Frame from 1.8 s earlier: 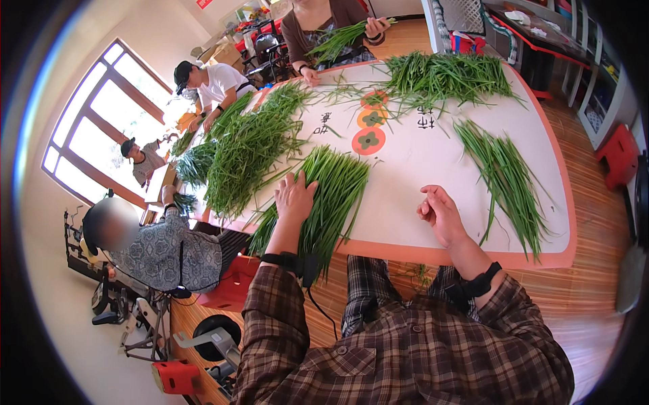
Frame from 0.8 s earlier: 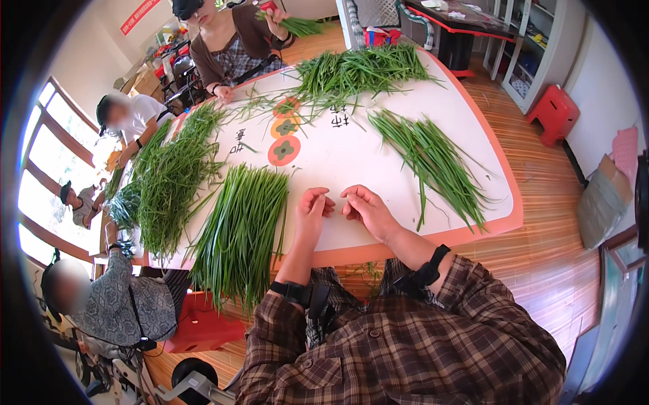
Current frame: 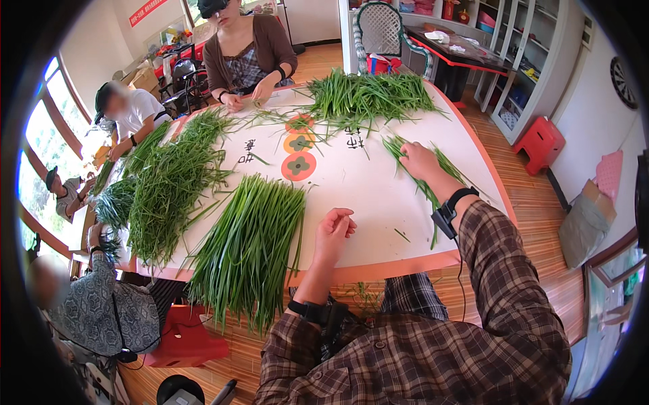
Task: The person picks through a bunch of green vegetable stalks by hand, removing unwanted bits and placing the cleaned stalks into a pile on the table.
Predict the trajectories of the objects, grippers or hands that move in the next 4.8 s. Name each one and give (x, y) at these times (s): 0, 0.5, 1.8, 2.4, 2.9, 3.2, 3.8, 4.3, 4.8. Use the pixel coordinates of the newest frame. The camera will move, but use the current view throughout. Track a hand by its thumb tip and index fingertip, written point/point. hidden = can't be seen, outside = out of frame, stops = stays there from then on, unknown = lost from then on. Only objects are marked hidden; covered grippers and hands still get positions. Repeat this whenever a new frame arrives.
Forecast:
green chive stalks: hidden (421, 171) (364, 188) (350, 237) (376, 261) (374, 267) (376, 234) (389, 218) (336, 264)
left hand: (346, 216)/(351, 214) (349, 216)/(355, 214) (303, 210)/(309, 209) (298, 213)/(307, 211) (324, 213)/(331, 212) (328, 216)/(337, 222) (299, 213)/(307, 216) (302, 212)/(312, 216) (323, 210)/(334, 208)
right hand: (402, 160)/(405, 154) (400, 150)/(400, 146) (432, 155)/(423, 154) (493, 155)/(489, 142) (348, 233)/(339, 234) (344, 245)/(342, 255) (441, 233)/(441, 247) (485, 179)/(480, 192) (419, 164)/(422, 162)

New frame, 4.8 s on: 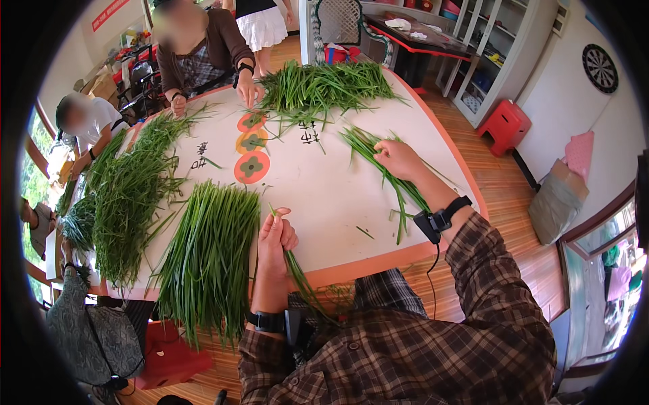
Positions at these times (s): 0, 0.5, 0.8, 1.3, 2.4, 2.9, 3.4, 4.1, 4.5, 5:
green chive stalk: hidden hidden hidden (380, 146) (315, 205) (317, 206) (310, 190) (337, 198) (326, 224) (328, 230)
left hand: (276, 216)/(287, 212) (276, 215)/(286, 208) (273, 214)/(287, 213) (277, 213)/(289, 212) (280, 214)/(280, 212) (277, 215)/(280, 213) (258, 218)/(261, 218) (268, 216)/(274, 219) (265, 215)/(272, 218) (271, 217)/(276, 218)
right hand: (376, 156)/(379, 154) (374, 151)/(376, 151) (365, 158)/(368, 153) (374, 128)/(376, 131) (332, 210)/(330, 203) (335, 210)/(331, 201) (400, 163)/(397, 155) (316, 199)/(305, 201) (322, 213)/(320, 193) (325, 207)/(323, 211)

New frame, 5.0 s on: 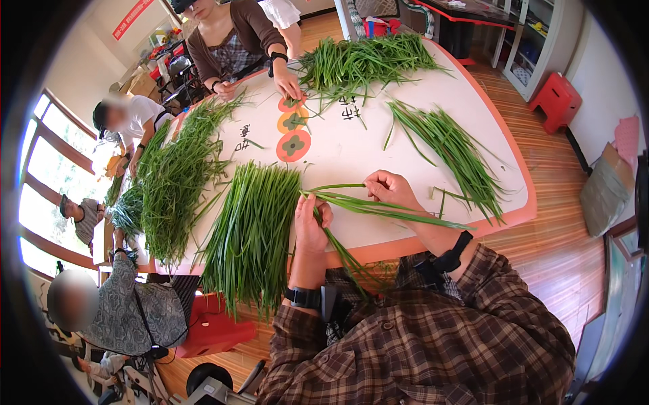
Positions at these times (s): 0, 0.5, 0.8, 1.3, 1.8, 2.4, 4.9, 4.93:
green chive stalks: (339, 246) (333, 240) (333, 230) (338, 238) (364, 231) (370, 229) hidden hidden
green chive stalk: (370, 207) (336, 240) (336, 230) (341, 237) (364, 231) (370, 229) hidden hidden
left hand: (312, 194)/(318, 194) (306, 194)/(315, 198) (306, 194)/(312, 192) (303, 194)/(312, 194) (379, 229)/(365, 187) (363, 250)/(361, 234) (350, 180)/(354, 174) (349, 181)/(354, 175)
right hand: (368, 184)/(366, 188) (396, 163)/(395, 170) (410, 189)/(410, 194) (393, 276)/(384, 270) (375, 226)/(371, 218) (399, 191)/(396, 197) (397, 196)/(391, 192) (401, 187)/(397, 182)

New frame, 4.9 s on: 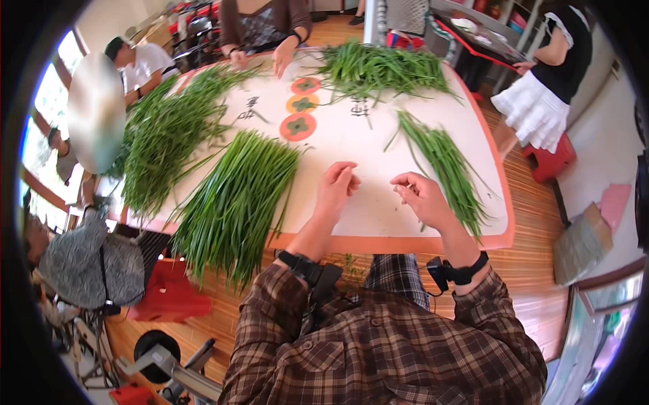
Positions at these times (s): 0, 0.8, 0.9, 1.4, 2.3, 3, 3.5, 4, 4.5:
green chive stalks: hidden (431, 139) (433, 149) (362, 193) (357, 200) (363, 202) (359, 199) (348, 213) (346, 215)
right hand: (401, 188)/(397, 183) (430, 128)/(433, 129) (425, 135)/(424, 135) (367, 204)/(372, 197) (548, 203)/(493, 229) unknown

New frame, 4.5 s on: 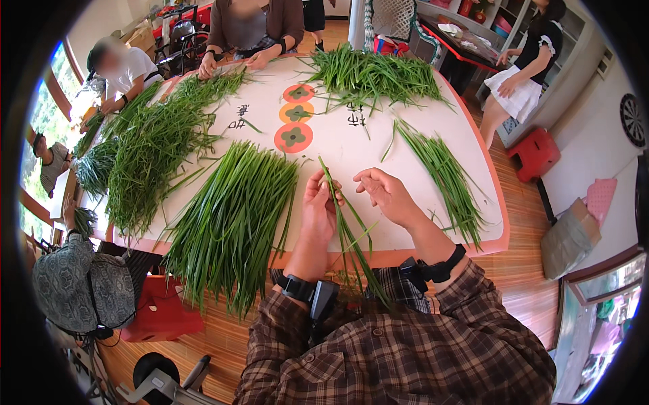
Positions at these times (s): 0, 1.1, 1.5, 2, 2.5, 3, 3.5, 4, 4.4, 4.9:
green chive stalks: (345, 231) (345, 235) (345, 230) (342, 234) (341, 234) (351, 245) (362, 255) (398, 212) (410, 213) (355, 240)
left hand: (325, 182)/(326, 171) (321, 181)/(322, 169) (328, 182)/(331, 169) (326, 189)/(325, 174) (339, 198)/(339, 175) (325, 202)/(326, 184) (322, 185)/(319, 174) (320, 183)/(318, 181) (318, 179)/(316, 177) (332, 184)/(331, 178)
right hand: (362, 184)/(358, 182) (416, 235)/(411, 241) (386, 219)/(384, 210) (344, 179)/(345, 174) (346, 179)/(350, 183) (376, 250)/(368, 254) (344, 214)/(338, 211) (447, 227)/(445, 240) (511, 229)/(507, 242) (465, 228)/(463, 222)

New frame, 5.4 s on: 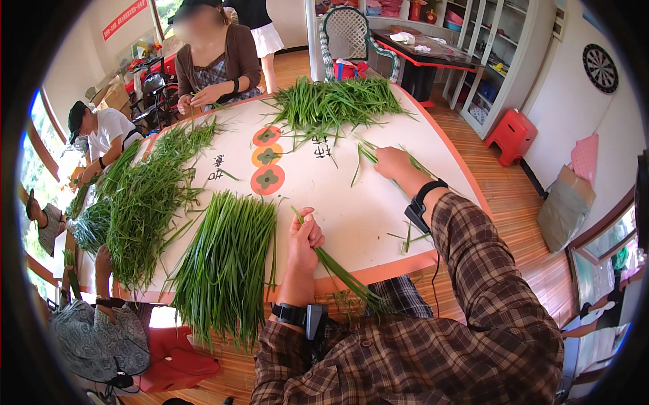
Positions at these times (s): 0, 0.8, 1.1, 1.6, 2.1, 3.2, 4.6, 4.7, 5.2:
green chive stalk: (390, 164) (373, 238) (357, 239) (357, 254) (353, 237) (369, 237) (342, 258) (341, 260) (347, 276)
left hand: (310, 215)/(312, 211) (315, 212)/(319, 208) (313, 213)/(316, 220) (324, 218)/(328, 218) (297, 215)/(303, 217) (283, 217)/(288, 217) (289, 215)/(295, 214) (293, 213)/(299, 212) (303, 214)/(312, 213)
right hand: (378, 166)/(381, 158) (356, 218)/(346, 218) (354, 227)/(343, 230) (345, 236)/(339, 243) (368, 239)/(360, 250) (440, 260)/(441, 264) (465, 196)/(466, 196) (449, 190)/(448, 188) (391, 171)/(393, 172)

